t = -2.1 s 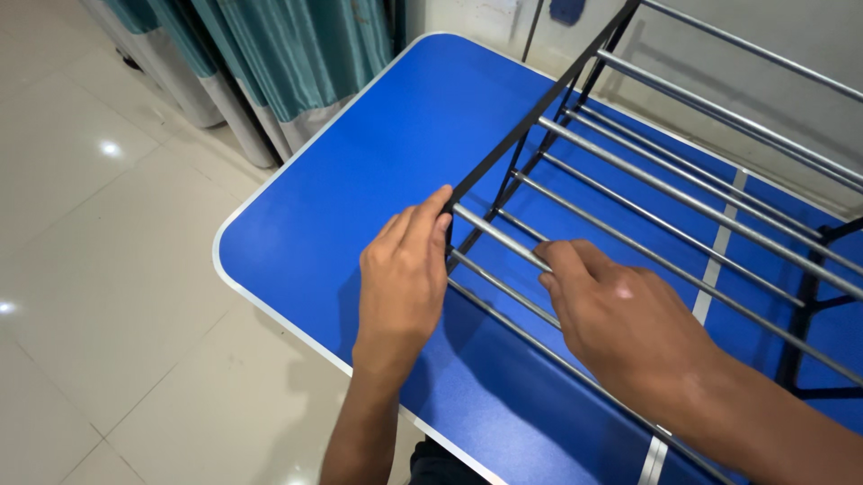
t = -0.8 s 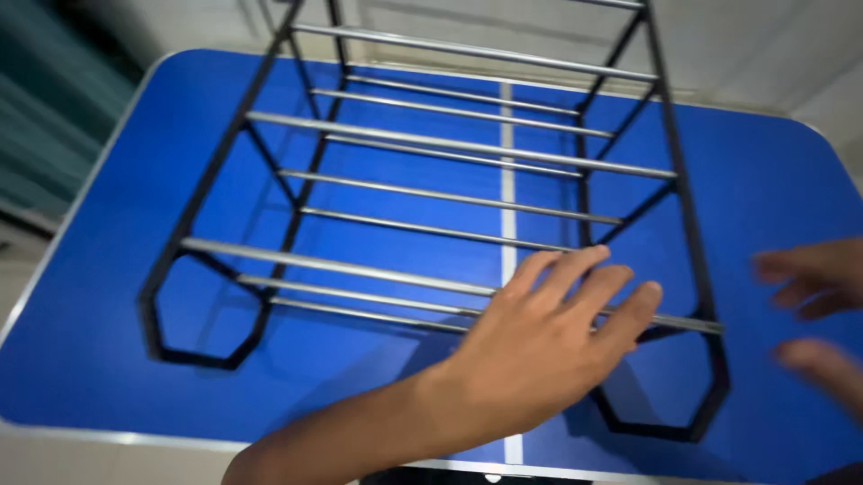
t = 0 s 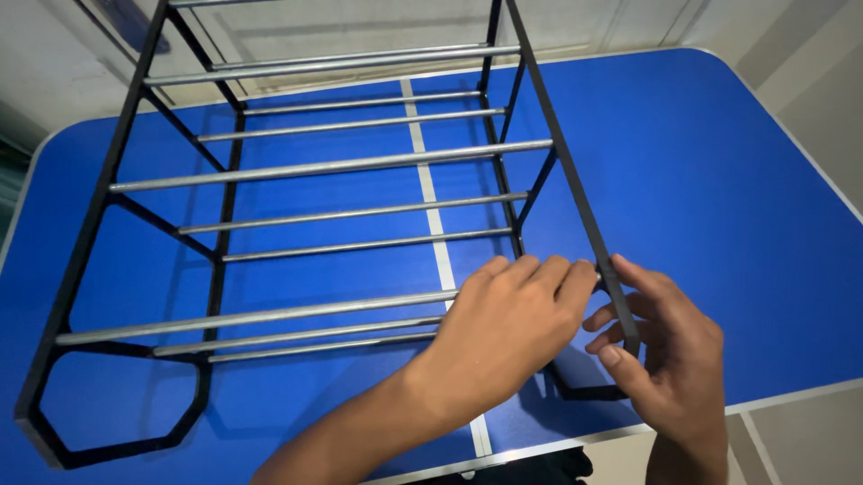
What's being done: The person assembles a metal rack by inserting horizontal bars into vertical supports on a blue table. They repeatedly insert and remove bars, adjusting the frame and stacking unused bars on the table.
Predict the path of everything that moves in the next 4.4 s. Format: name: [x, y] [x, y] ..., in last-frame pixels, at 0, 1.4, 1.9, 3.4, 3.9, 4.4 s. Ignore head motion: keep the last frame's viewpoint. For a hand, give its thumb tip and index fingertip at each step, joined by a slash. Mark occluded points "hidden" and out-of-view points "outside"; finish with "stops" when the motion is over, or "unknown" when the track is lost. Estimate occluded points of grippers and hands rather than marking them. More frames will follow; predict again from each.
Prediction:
black-framed metal shoe rack: [351, 195] [333, 193] [341, 192] [367, 18] outside outside
left hand: [554, 310]/[572, 277] [502, 342]/[534, 316] [372, 349]/[377, 317] unknown
right hand: [595, 339]/[616, 260] [610, 312]/[650, 275] [443, 333]/[431, 305] unknown

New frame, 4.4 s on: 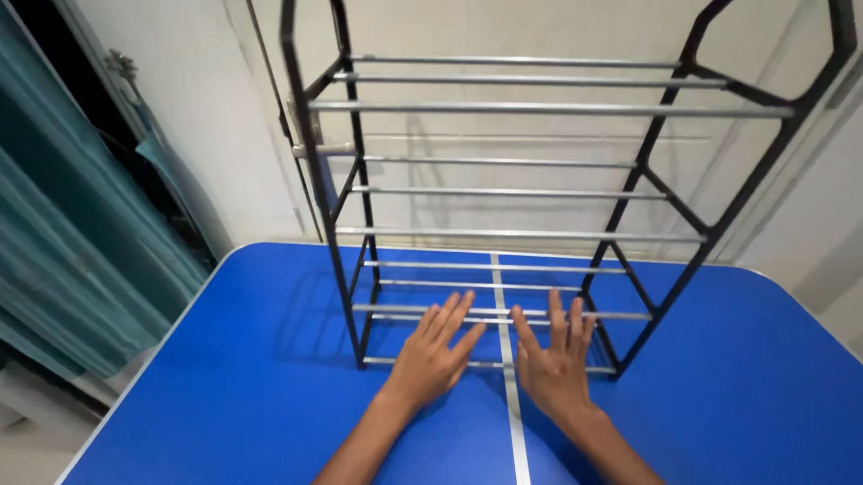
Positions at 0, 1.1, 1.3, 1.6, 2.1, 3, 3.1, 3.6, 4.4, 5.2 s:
black-framed metal shoe rack: [510, 216] [510, 216] [510, 216] [510, 216] [510, 216] [510, 216] [510, 216] [521, 218] [506, 343] [465, 339]
left hand: [465, 356]/[482, 324] [464, 345]/[469, 314] [460, 344]/[466, 315] [469, 342]/[476, 315] [468, 347]/[473, 319] [464, 340]/[465, 317] [463, 336]/[467, 314] [450, 318]/[460, 299] outside/[441, 467] [388, 383]/[387, 361]
right hand: [521, 347]/[515, 311] [514, 349]/[507, 315] [523, 346]/[513, 331] [525, 353]/[512, 335] [532, 355]/[524, 343] [537, 311]/[544, 289] [549, 261]/[567, 229] [572, 175]/[562, 160] outside/[503, 469] [482, 412]/[464, 367]

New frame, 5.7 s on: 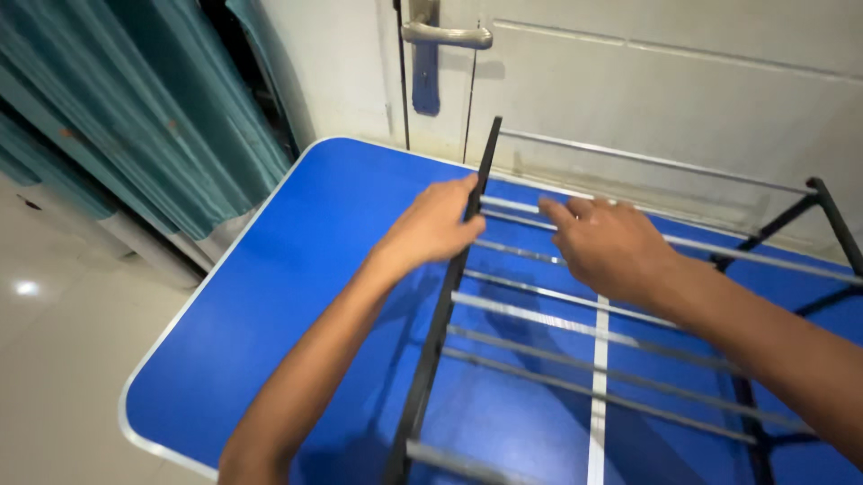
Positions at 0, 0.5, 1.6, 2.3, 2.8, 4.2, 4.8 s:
black-framed metal shoe rack: [627, 317] [622, 316] [631, 324] [631, 323] [632, 325] [682, 353] [686, 347]
silver metal rod: [654, 162] [650, 182] [659, 182] [658, 181] [665, 183] [672, 195] [654, 190]
silver metal rod: [667, 240] [651, 284] stops
left hand: [481, 221]/[477, 191] [474, 262]/[464, 204] [481, 218]/[486, 160] [479, 217]/[485, 167] [487, 217]/[490, 164] [850, 263]/[857, 243] [829, 250]/[854, 241]
right hand: [554, 241]/[545, 210] [511, 168]/[510, 156] [505, 161]/[514, 150] [515, 160]/[507, 145] [513, 162]/[510, 134] outside outside

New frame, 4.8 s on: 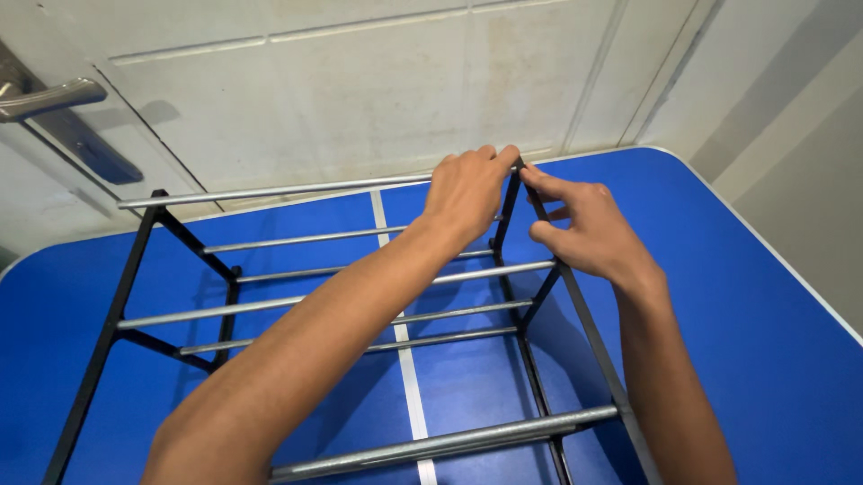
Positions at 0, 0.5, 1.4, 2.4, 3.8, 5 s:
black-framed metal shoe rack: [357, 348] [341, 346] [341, 346] [381, 314] [373, 320] [350, 339]
silver metal rod: [324, 187] [367, 156] [456, 85] [574, 249] [557, 258] [547, 250]
silver metal rod: [337, 295] [337, 295] [337, 295] [337, 295] [337, 295] [331, 258]
left hand: [496, 175]/[508, 160] [523, 166]/[539, 135] [542, 171]/[572, 146] [563, 225]/[550, 220] [565, 224]/[551, 219] [511, 247]/[505, 225]
right hand: [539, 224]/[525, 166] [548, 168]/[555, 138] [576, 175]/[590, 161] [609, 284]/[615, 283] [563, 292]/[571, 263] [536, 289]/[529, 233]

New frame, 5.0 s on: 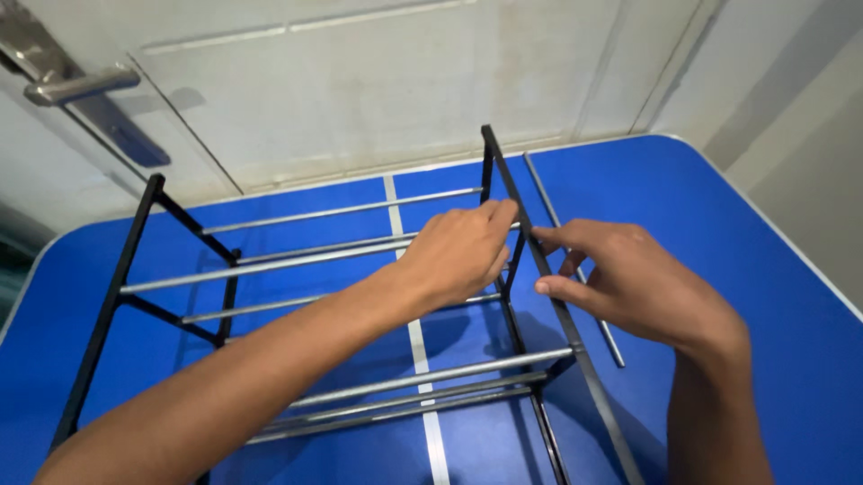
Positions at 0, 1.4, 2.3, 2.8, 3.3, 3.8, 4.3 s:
silver metal rod: [324, 256] [322, 257] [315, 261] [287, 271] [262, 281] [267, 275] [269, 271]
left hand: [509, 245]/[503, 222] [496, 244]/[507, 223] [477, 238]/[460, 193] [64, 302]/[44, 262] [105, 330]/[88, 281] stops
right hand: [531, 290]/[527, 231] [533, 293]/[528, 228] [528, 293]/[519, 223] [276, 347]/[220, 300] [200, 306]/[193, 291] [212, 297]/[203, 272] [212, 290]/[213, 274]

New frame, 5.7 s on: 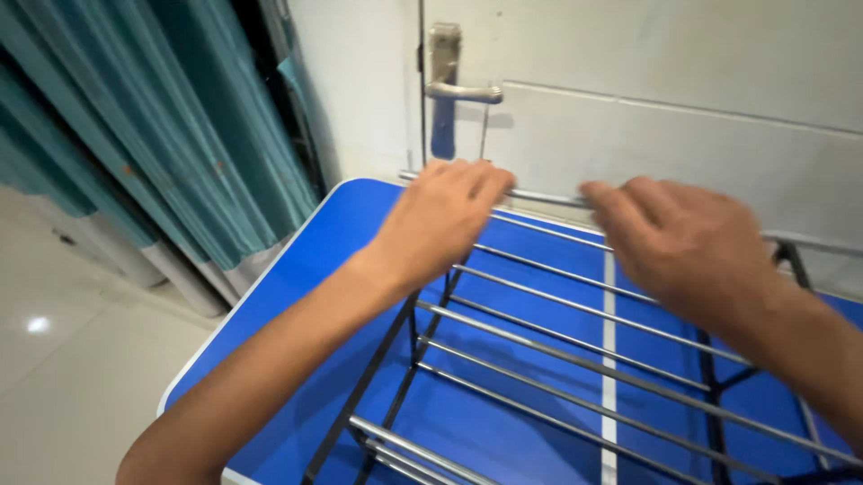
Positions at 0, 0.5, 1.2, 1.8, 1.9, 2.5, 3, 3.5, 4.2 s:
black-framed metal shoe rack: [573, 350] [573, 350] [577, 371] [590, 377] [595, 379] [613, 382] [622, 384] stops
silver metal rod: [634, 210] [843, 255] outside outside outside outside outside stops
left hand: [486, 206]/[501, 190] [769, 228]/[823, 213] outside outside outside outside outside [841, 474]/[827, 448] [830, 445]/[816, 418]
right hand: [607, 226]/[594, 197] outside [836, 467]/[847, 446] [837, 469]/[838, 454] [837, 469]/[839, 453] [841, 469]/[841, 451] [854, 452]/outside outside outside

